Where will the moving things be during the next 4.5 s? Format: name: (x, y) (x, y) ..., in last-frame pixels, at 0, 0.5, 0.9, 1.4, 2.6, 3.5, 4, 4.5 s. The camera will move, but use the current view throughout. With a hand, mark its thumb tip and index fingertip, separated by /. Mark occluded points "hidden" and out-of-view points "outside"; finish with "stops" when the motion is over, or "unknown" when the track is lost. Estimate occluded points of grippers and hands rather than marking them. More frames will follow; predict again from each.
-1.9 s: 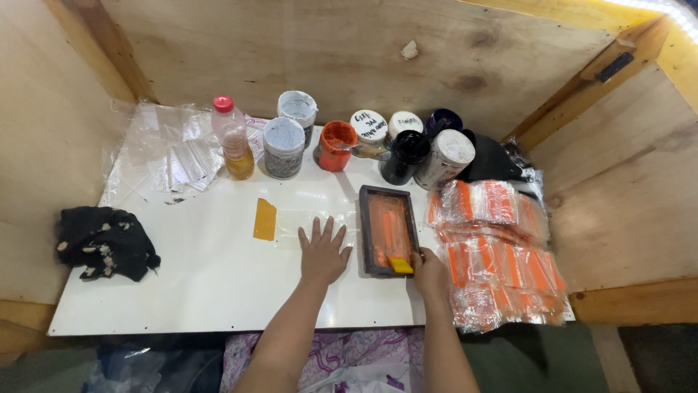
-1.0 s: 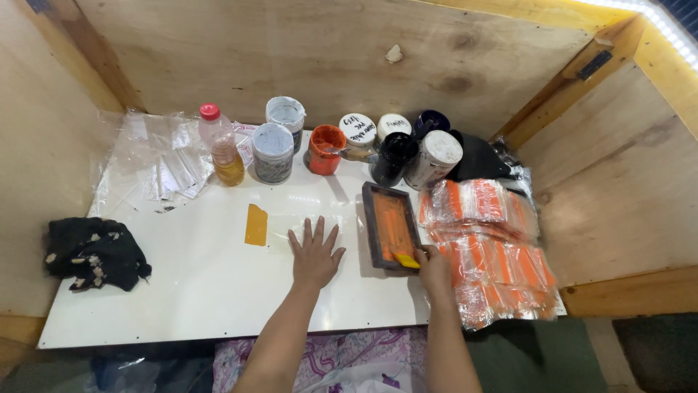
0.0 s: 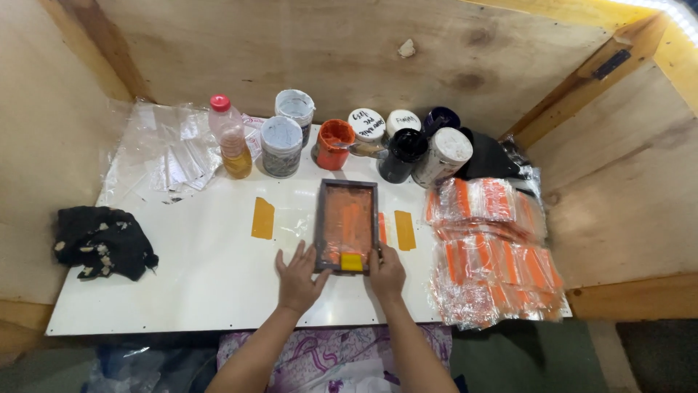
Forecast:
dark wooden screen printing frame: (347, 227) (361, 227) (360, 231) (345, 228) (359, 233) stops
small yellow squeegee: (351, 262) (369, 261) (368, 265) (354, 263) (368, 266) (368, 267) (366, 266) (366, 255)
left hand: (332, 273)/(319, 251) (344, 270)/(331, 251) (345, 273)/(332, 254) (332, 270)/(320, 251) (342, 275)/(331, 257) (343, 238)/(333, 226) (352, 230)/(343, 212) (345, 230)/(338, 211)
right hand: (374, 251)/(378, 246) (387, 251)/(389, 247) (388, 252)/(390, 249) (374, 253)/(378, 248) (389, 257)/(391, 251) (392, 253)/(392, 246) (364, 281)/(366, 273) (373, 256)/(369, 250)

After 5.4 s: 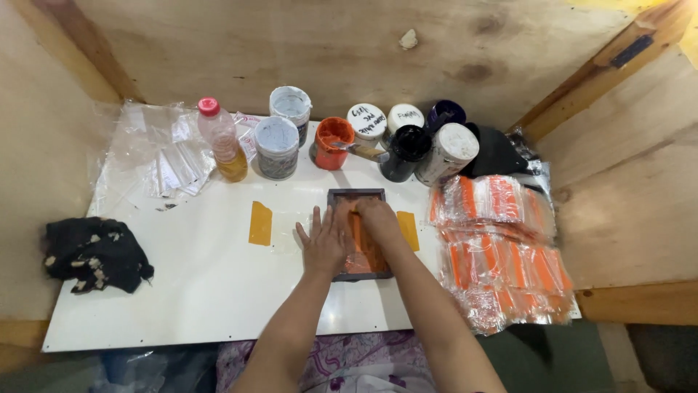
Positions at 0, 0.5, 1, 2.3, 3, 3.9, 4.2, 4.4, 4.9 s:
small yellow squeegee: (355, 227) (350, 213) (349, 213) (350, 246) (362, 248) (354, 227) (355, 251) (357, 257) (360, 205)
left hand: (343, 231)/(338, 215) (341, 227)/(333, 211) (338, 227)/(331, 211) (335, 230)/(331, 211) (333, 234)/(332, 211) stops
right hand: (363, 210)/(360, 210) (362, 215)/(359, 218) (361, 219)/(359, 223) (357, 252)/(353, 249) (374, 253)/(367, 249) (362, 231)/(357, 231) (359, 260)/(357, 253) (362, 257)/(360, 252) (369, 207)/(366, 207)

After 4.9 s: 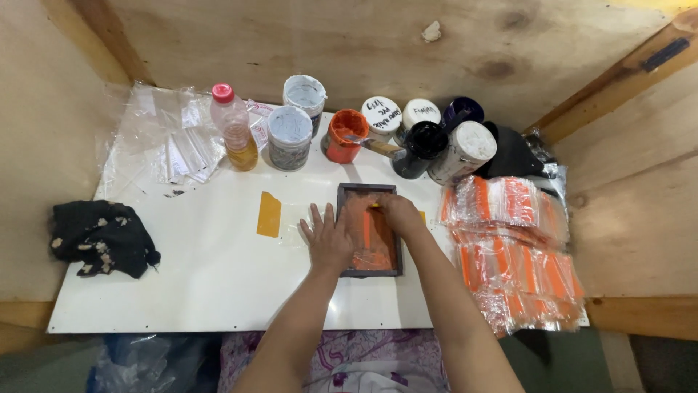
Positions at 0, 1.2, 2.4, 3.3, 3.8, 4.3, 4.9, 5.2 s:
small yellow squeegee: (373, 204) (369, 200) (364, 230) (371, 262) stops
left hand: (342, 235)/(343, 210) (344, 235)/(342, 209) (344, 232)/(341, 208) (315, 238)/(310, 220) (329, 246)/(328, 226) (332, 248)/(327, 228) stops
right hand: (382, 207)/(378, 206) (367, 209)/(362, 202) (368, 238)/(364, 232) (407, 257)/(409, 248) (393, 252)/(405, 246) (394, 253)/(402, 246) stops

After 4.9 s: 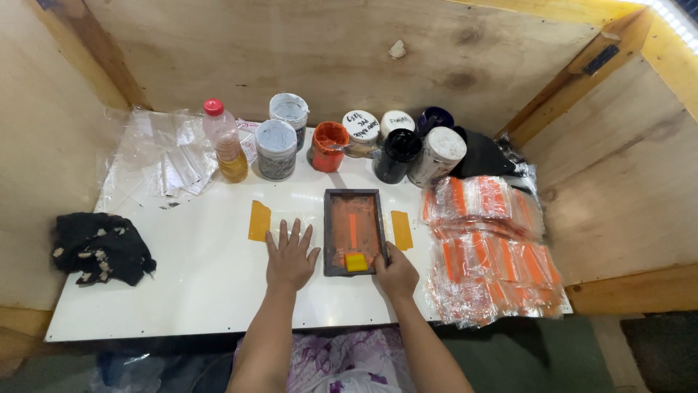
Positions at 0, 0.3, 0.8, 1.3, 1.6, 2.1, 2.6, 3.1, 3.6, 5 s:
dark wooden screen printing frame: (354, 231) (355, 231) (357, 233) (359, 233) (361, 234) (374, 226) (383, 220) (318, 227) stops
small yellow squeegee: (356, 262) (356, 262) (356, 262) (362, 262) (365, 264) (378, 255) (385, 248) (322, 259) stops
left hand: (319, 246)/(311, 229) (320, 247)/(311, 229) (323, 249)/(316, 233) (324, 250)/(317, 234) (323, 249)/(317, 234) (324, 249)/(318, 233) (312, 246)/(305, 230) (306, 263)/(290, 240) stops
right hand: (377, 254)/(385, 245) (378, 254)/(386, 245) (381, 254)/(389, 249) (389, 253)/(389, 253) (391, 253)/(390, 254) (401, 251)/(400, 249) (406, 245)/(404, 242) (348, 250)/(350, 245) stops

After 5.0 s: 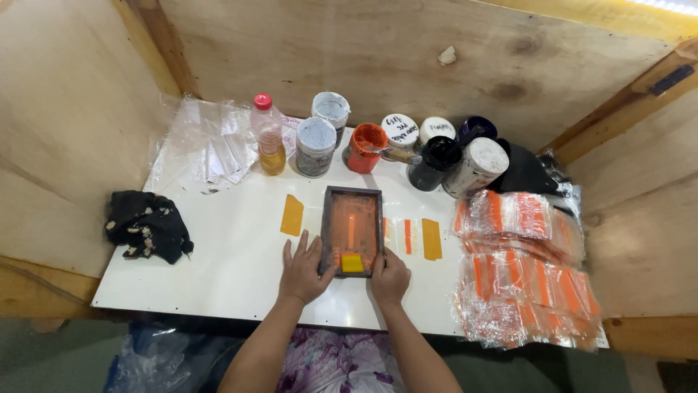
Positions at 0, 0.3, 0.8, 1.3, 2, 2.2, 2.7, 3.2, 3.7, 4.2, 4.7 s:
small yellow squeegee: (352, 263) (352, 263) (350, 262) (349, 261) (349, 261) (347, 260) (342, 249) (337, 251) (353, 257) (361, 233) (346, 208)
left hand: (339, 264)/(322, 241) (339, 265)/(322, 242) (337, 266)/(320, 245) (339, 232)/(327, 219) (323, 237)/(327, 219) stops
right hand: (380, 255)/(380, 250) (381, 255)/(382, 248) (379, 256)/(380, 245) (381, 256)/(385, 248) (375, 258)/(376, 253) (354, 263)/(358, 253) (346, 256)/(341, 248) (339, 261)/(341, 254) (359, 259)/(359, 261) (364, 232)/(365, 228) (351, 210)/(347, 203)

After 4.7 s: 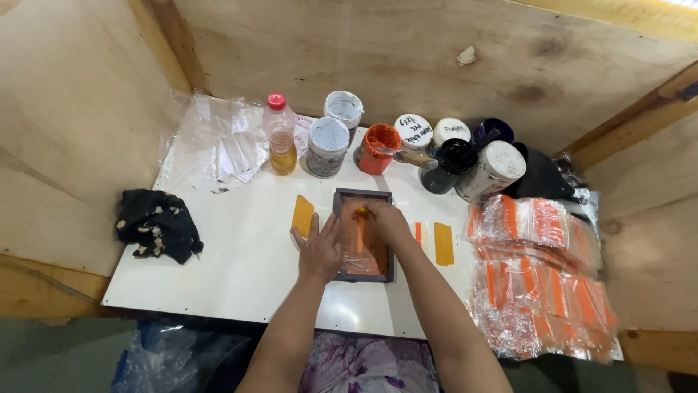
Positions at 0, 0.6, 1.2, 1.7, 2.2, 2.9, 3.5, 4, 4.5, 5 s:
small yellow squeegee: (362, 212) (357, 238) (367, 205) (362, 232) (358, 260) (361, 212) (356, 258) (361, 201) (358, 234) (355, 261)
right hand: (367, 215)/(363, 208) (359, 248)/(358, 243) (366, 213)/(363, 207) (366, 245)/(361, 234) (367, 266)/(360, 260) (356, 213)/(358, 209) (361, 265)/(358, 257) (365, 204)/(360, 201) (362, 244)/(359, 238) (365, 268)/(361, 263)

